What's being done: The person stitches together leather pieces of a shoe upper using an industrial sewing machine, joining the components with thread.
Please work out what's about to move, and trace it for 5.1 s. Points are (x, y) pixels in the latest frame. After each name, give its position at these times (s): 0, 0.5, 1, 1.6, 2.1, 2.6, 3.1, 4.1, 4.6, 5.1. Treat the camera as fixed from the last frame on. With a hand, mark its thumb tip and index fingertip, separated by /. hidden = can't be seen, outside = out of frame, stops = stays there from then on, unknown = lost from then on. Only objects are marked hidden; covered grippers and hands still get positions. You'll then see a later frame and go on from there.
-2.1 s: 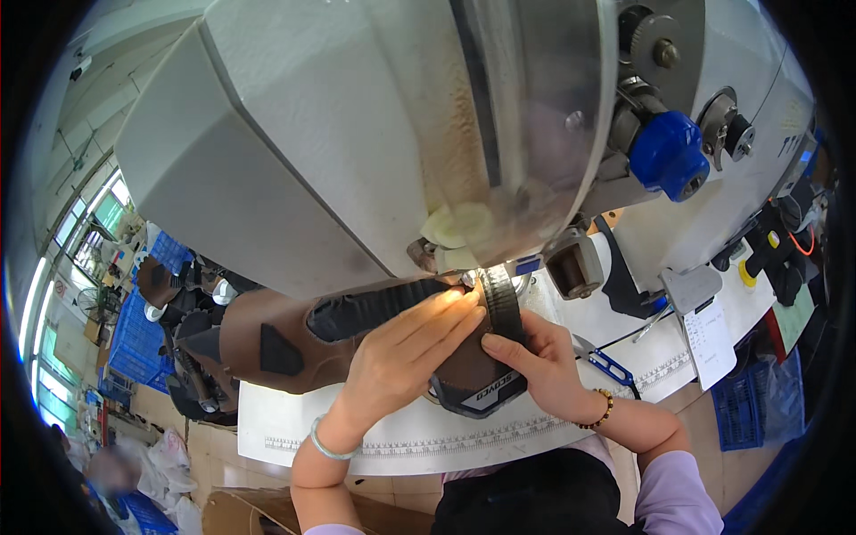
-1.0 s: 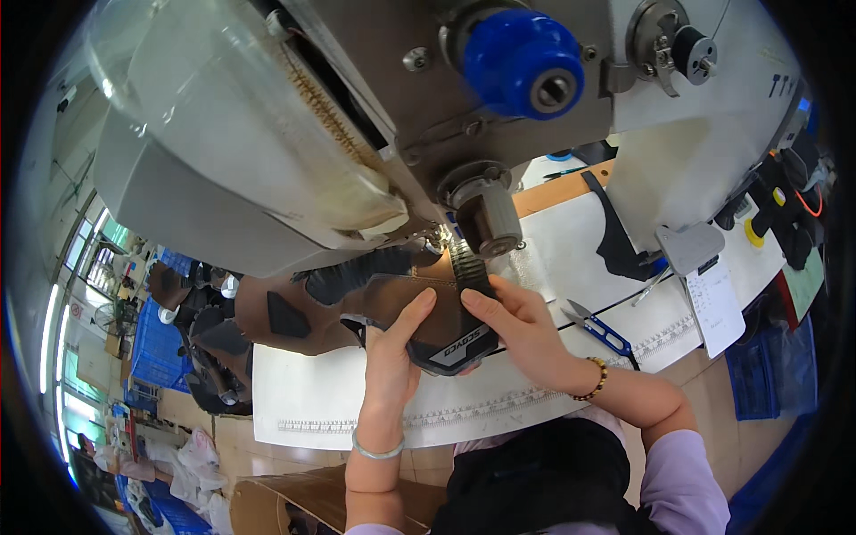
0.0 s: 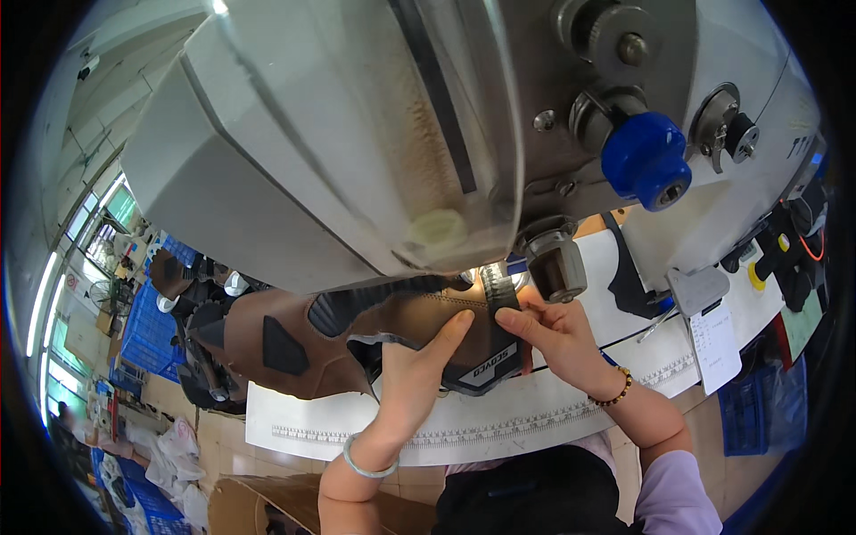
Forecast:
brown and black leather boot upper: (372, 329) (371, 320) (361, 319) (358, 318) (356, 323) (444, 324) (445, 307) (444, 295) (437, 292) (449, 277)
blue-handled thread snips: (610, 360) (610, 360) (610, 360) (610, 360) (610, 360) hidden hidden hidden hidden (587, 333)
left hand: (463, 318)/(459, 300) (471, 321)/(460, 295) (471, 309)/(471, 291) (460, 303)/(461, 285) (464, 298)/(465, 279) (447, 282)/(452, 266) (456, 299)/(448, 271) (457, 293)/(449, 278) (448, 290)/(446, 273) (443, 323)/(470, 296)
right hand: (500, 317)/(510, 334) (524, 221)/(530, 236) (500, 227)/(504, 231) (499, 234)/(503, 233) (482, 222)/(479, 220) (523, 219)/(517, 221) (532, 235)/(526, 221) (532, 300)/(515, 286) (569, 326)/(558, 292) (587, 343)/(587, 323)

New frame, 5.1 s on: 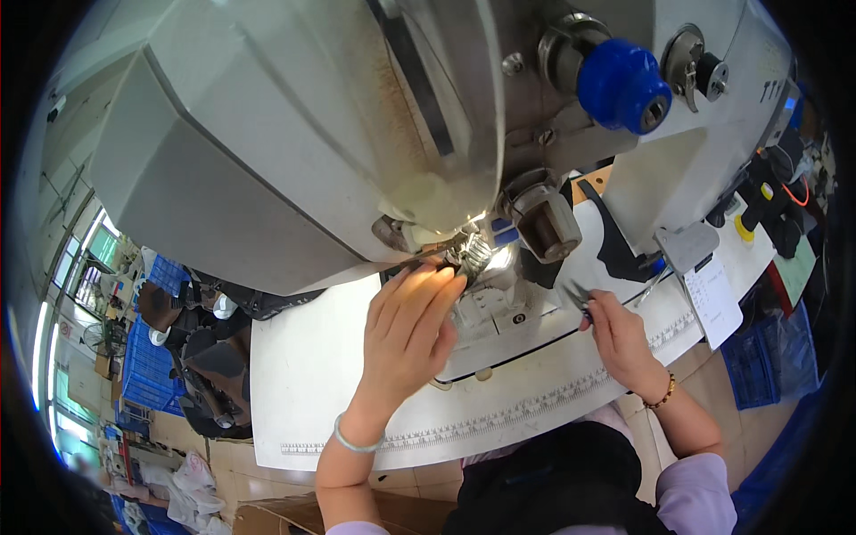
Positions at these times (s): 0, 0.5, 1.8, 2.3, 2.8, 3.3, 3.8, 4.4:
blue-handled thread snips: (583, 304) (502, 296) (489, 295) (489, 295) (493, 294) (482, 290) (503, 304) (490, 310)
left hand: (436, 313)/(459, 281) (446, 295)/(461, 279) (455, 291)/(461, 281) (450, 288)/(456, 277) (447, 286)/(453, 276) (428, 287)/(450, 274) (424, 287)/(446, 273) (420, 289)/(443, 271)
right hand: (584, 315)/(582, 295) (519, 321)/(507, 279) (503, 313)/(503, 283) (493, 310)/(511, 300) (502, 314)/(506, 284) (508, 317)/(497, 277) (504, 324)/(491, 277) (496, 322)/(487, 279)

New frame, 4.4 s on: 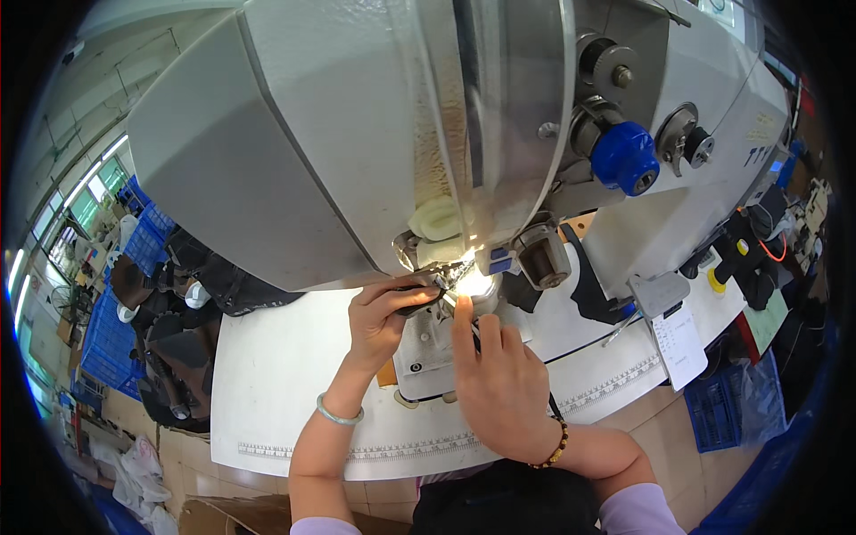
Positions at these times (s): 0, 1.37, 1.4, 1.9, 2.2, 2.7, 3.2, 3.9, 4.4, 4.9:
brown and black leather boot upper: (420, 284) (409, 293) (409, 294) (334, 311) (340, 324) (330, 337) (329, 337) (325, 336) (325, 335) (323, 328)
blue-handled thread snips: (473, 332) (473, 328) (473, 329) (503, 319) (509, 311) (532, 312) (498, 362) stops
left hand: (402, 306)/(428, 292) (387, 296)/(405, 277) (387, 295)/(405, 276) (408, 328)/(425, 289) (419, 332)/(435, 300) (413, 338)/(444, 312) (412, 344)/(445, 312) (418, 342)/(444, 307) (418, 339)/(443, 303) (417, 334)/(436, 299)
right hand: (474, 344)/(472, 303) (468, 341)/(469, 309) (469, 341)/(470, 309) (489, 340)/(482, 300) (505, 333)/(487, 301) (525, 322)/(530, 297) (485, 338)/(471, 324) (483, 342)/(465, 323) stops

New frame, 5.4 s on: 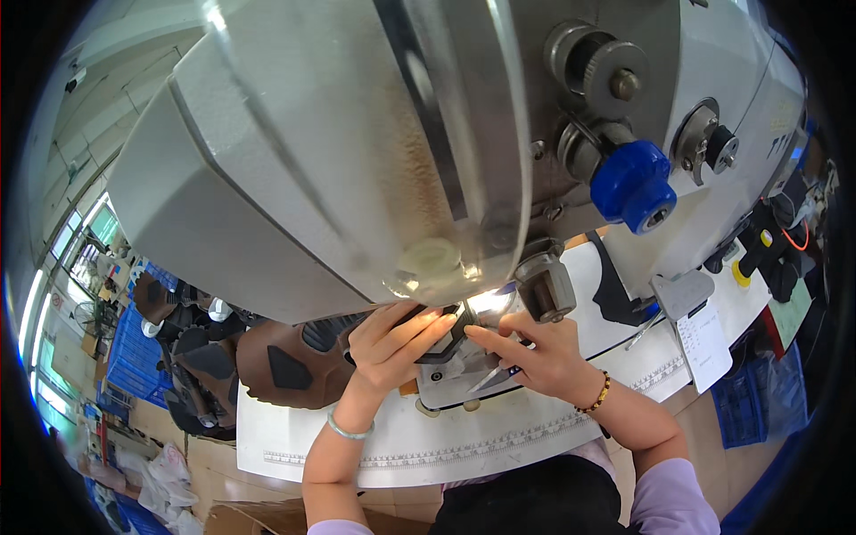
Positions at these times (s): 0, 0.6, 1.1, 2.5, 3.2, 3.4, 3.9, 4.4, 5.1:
brown and black leather boot upper: (334, 345) (332, 345) (327, 339) (329, 340) (343, 389) (358, 386) (352, 399) (371, 426) (365, 438)
blue-handled thread snips: (500, 372) (495, 363) (492, 359) (488, 394) (591, 360) (567, 367) stops
left hand: (434, 339)/(449, 316) (430, 325)/(446, 311) (429, 327)/(440, 307) (380, 322)/(396, 291) (374, 386)/(412, 330) (396, 390)/(423, 332) (342, 526)/(349, 505) (286, 514)/(270, 470) (401, 349)/(367, 302)
right hand: (498, 353)/(471, 332) (501, 353)/(471, 324) (493, 350)/(469, 324) (483, 379)/(461, 347) (521, 389)/(528, 355) (450, 363)/(441, 364) (429, 358)/(423, 373) (399, 375)/(422, 406) (430, 353)/(415, 391)

